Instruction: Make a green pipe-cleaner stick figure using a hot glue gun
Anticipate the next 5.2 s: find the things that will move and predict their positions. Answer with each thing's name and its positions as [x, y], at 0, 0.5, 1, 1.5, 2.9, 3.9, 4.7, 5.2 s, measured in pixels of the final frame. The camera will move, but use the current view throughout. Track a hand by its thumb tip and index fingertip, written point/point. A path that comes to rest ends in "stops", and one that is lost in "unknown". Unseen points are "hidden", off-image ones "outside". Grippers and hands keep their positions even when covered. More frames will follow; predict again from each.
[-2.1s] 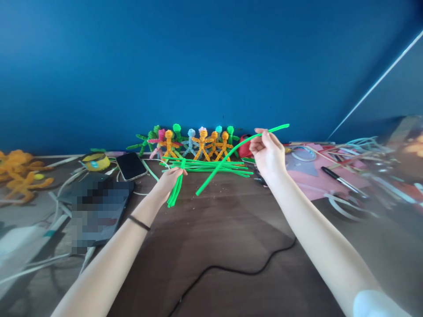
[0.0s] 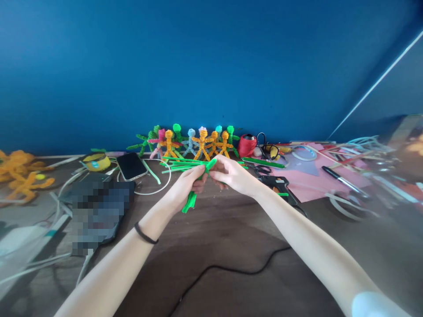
folded green pipe-cleaner bundle: [199, 183] [199, 185] [199, 183] [200, 188] [184, 194] [206, 182] [206, 179] [206, 160]
long green pipe cleaner: [272, 192] [275, 193] [269, 188] [260, 183] [254, 163] [255, 176] [258, 167] hidden
left hand: [208, 165]/[203, 180] [207, 168]/[202, 185] [208, 167]/[206, 185] [207, 170]/[204, 176] [206, 176]/[200, 185] [212, 178]/[208, 168] [208, 180]/[212, 181] [217, 180]/[209, 175]
right hand: [206, 175]/[211, 172] [206, 172]/[205, 173] [209, 173]/[212, 176] [207, 176]/[213, 179] [208, 179]/[208, 180] [210, 171]/[211, 175] [214, 174]/[211, 180] [214, 171]/[216, 176]

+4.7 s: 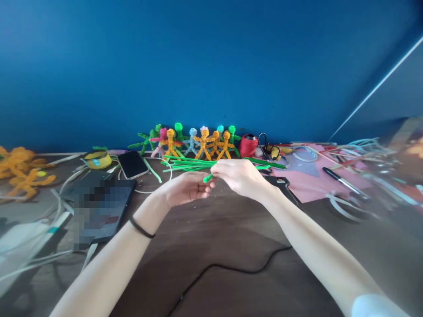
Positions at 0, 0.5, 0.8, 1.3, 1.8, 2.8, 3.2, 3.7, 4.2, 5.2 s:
folded green pipe-cleaner bundle: [208, 178] [209, 159] [206, 157] [204, 168] [205, 203] [221, 178] [211, 176] [208, 162] [206, 181] [219, 193]
long green pipe cleaner: [260, 167] hidden hidden hidden [258, 162] [268, 176] [259, 166] [261, 168] [270, 184] [262, 182]
left hand: [211, 179]/[215, 181] [220, 180]/[212, 174] [221, 179]/[215, 170] [211, 173]/[212, 191] [214, 184]/[215, 181] [218, 178]/[214, 175] [212, 175]/[221, 182] [217, 180]/[215, 171] [215, 181]/[215, 183] [221, 181]/[209, 179]
right hand: [216, 173]/[214, 179] [216, 171]/[219, 176] [216, 172]/[219, 175] [212, 179]/[212, 185] [216, 177]/[219, 182] [218, 173]/[224, 177] [218, 175]/[221, 179] stops

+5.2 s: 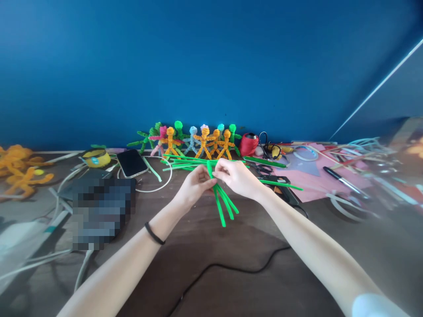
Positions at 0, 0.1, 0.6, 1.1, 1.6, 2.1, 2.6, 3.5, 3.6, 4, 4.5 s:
folded green pipe-cleaner bundle: [219, 192] [220, 190] [212, 178] [215, 174] [210, 183] [214, 166] [205, 184] [206, 186] [207, 185] [206, 183] [211, 180]
long green pipe cleaner: [263, 181] [278, 193] [250, 190] [252, 201] [251, 202] [250, 203] [249, 206] [251, 216] [253, 217] [251, 204] [255, 204]
left hand: [222, 180]/[209, 178] [221, 180]/[209, 178] [214, 175]/[211, 177] [208, 173]/[214, 177] [209, 173]/[212, 179] [211, 179]/[220, 178] [209, 170]/[206, 173] [209, 168]/[205, 172] [209, 167]/[205, 171] [209, 167]/[206, 169] [211, 169]/[207, 168]
right hand: [214, 173]/[219, 178] [214, 173]/[220, 178] [216, 171]/[219, 177] [212, 178]/[220, 182] [211, 172]/[215, 177] [210, 172]/[216, 176] [210, 176]/[212, 180] [205, 174]/[211, 184] [204, 174]/[211, 185] [211, 169]/[214, 172] [212, 167]/[211, 166]

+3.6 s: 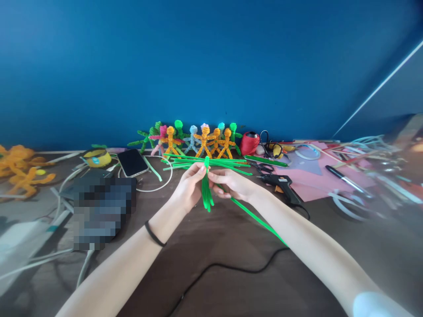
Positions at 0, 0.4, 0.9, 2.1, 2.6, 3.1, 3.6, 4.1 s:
folded green pipe-cleaner bundle: [207, 185] [206, 183] [211, 179] [210, 167] [218, 179] [217, 184] [217, 187] [216, 191]
long green pipe cleaner: [254, 217] [251, 204] [256, 204] [226, 185] [266, 213] [246, 220] [246, 218] [246, 224]
left hand: [209, 167]/[206, 171] [209, 166]/[207, 169] [211, 168]/[207, 167] [207, 169]/[208, 167] [208, 172]/[209, 170] [206, 173]/[210, 171] [209, 173]/[211, 172] [208, 178]/[208, 176]
right hand: [204, 173]/[212, 185] [211, 168]/[214, 172] [212, 167]/[212, 165] [216, 168]/[213, 167] [215, 170]/[213, 171] [215, 173]/[213, 173] [216, 173]/[215, 175] [213, 177]/[214, 177]

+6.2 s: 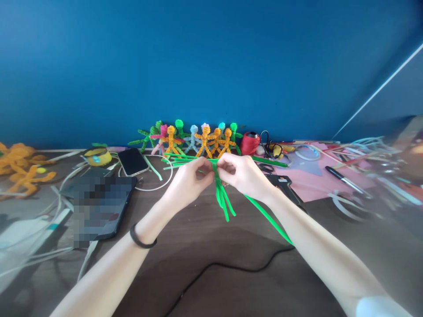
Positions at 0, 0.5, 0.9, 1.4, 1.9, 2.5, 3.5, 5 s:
folded green pipe-cleaner bundle: [221, 191] [220, 191] [212, 192] [213, 195] [216, 191] [214, 190] [212, 190] [211, 174]
long green pipe cleaner: [260, 208] [258, 207] [247, 219] [247, 221] [255, 214] [255, 211] [249, 218] [244, 223]
left hand: [212, 175]/[214, 175] [211, 175]/[213, 174] [208, 181]/[208, 178] [209, 179]/[209, 179] [212, 174]/[211, 176] [213, 172]/[210, 171] [216, 167]/[214, 174] [212, 173]/[207, 174]

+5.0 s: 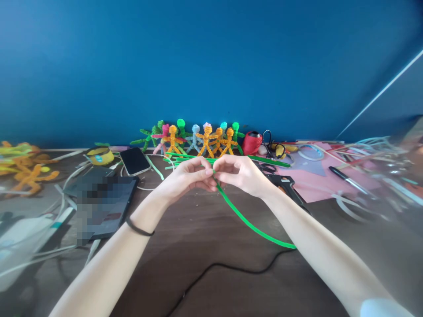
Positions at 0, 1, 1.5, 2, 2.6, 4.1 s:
folded green pipe-cleaner bundle: [213, 173] [213, 173] [213, 180] [210, 184] [211, 179] [211, 178]
long green pipe cleaner: [247, 223] [248, 221] [247, 226] [247, 232] [261, 207] hidden
left hand: [214, 172]/[209, 173] [213, 169]/[209, 174] [215, 170]/[212, 177] [217, 176]/[211, 182] [215, 168]/[210, 170] [210, 169]/[212, 168]
right hand: [215, 177]/[215, 174] [212, 170]/[214, 175] [213, 172]/[217, 176] [214, 176]/[217, 180] [218, 169]/[216, 165] [216, 170]/[216, 170]

